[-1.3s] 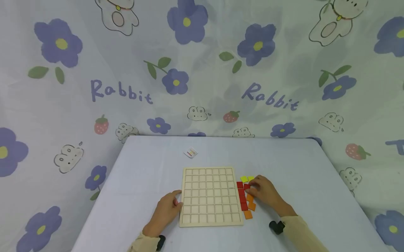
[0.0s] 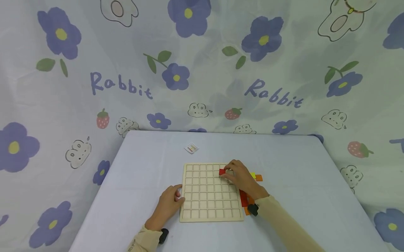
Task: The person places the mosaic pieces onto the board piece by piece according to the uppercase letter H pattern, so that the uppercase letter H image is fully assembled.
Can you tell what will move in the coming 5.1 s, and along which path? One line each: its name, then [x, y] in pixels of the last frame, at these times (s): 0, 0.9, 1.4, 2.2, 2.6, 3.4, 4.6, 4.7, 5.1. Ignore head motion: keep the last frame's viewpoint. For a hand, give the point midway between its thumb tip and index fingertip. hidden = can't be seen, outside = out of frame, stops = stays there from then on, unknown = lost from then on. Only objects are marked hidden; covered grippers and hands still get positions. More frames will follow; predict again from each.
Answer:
right hand: [220, 175] [214, 177] [214, 178] [221, 173] [235, 181] [239, 184] stops

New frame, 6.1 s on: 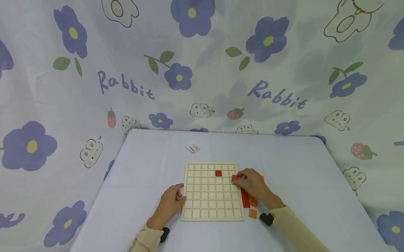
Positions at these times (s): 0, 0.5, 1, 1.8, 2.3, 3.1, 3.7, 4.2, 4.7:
red square tile: [235, 178] [224, 179] [219, 179] stops
right hand: [232, 182] [221, 182] [216, 181] [216, 183] [215, 183] [231, 183] [238, 189] [241, 190] [242, 190]

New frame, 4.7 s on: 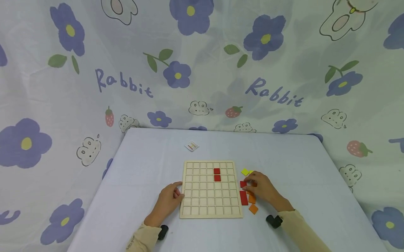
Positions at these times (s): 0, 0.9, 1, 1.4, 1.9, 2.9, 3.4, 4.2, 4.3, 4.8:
red square tile: [244, 184] [241, 180] [240, 180] [232, 179] [223, 181] [218, 184] stops
right hand: [241, 188] [239, 185] [237, 184] [230, 183] [219, 185] [214, 188] [214, 188] [214, 187] [215, 187] [230, 188]

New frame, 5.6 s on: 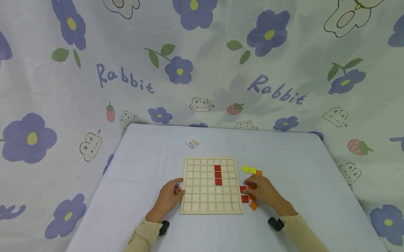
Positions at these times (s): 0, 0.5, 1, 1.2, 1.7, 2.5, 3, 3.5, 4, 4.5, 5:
red square tile: [243, 189] [243, 187] [242, 185] [243, 185] [243, 183] [231, 183] [223, 186] [219, 188] stops
right hand: [241, 191] [241, 191] [241, 190] [241, 189] [241, 188] [228, 188] [220, 190] [216, 192] stops

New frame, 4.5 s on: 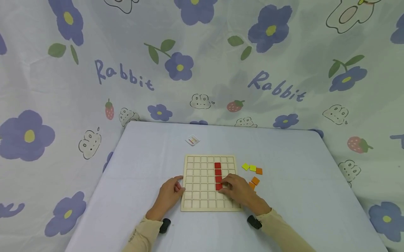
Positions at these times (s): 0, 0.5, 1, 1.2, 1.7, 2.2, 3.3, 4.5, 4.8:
red square tile: [245, 197] [245, 197] [245, 197] [245, 197] [245, 197] [245, 196] [245, 194] [229, 192] [225, 193]
right hand: [216, 190] [217, 190] [217, 187] [218, 187] [232, 187] [240, 196] [243, 199] [226, 197] [221, 198]

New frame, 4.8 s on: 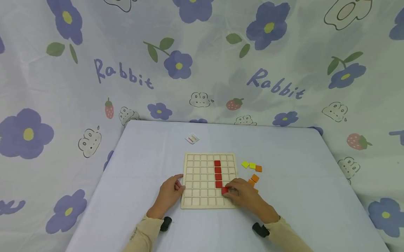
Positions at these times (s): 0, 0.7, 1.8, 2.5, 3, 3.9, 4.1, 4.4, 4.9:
yellow square tile: [246, 165] [246, 165] [246, 165] [246, 165] [245, 164] [245, 163] [245, 163] [244, 161] [226, 168]
right hand: [221, 195] [216, 196] [216, 194] [238, 174] [243, 168] [244, 166] [244, 166] [242, 164] [224, 172]

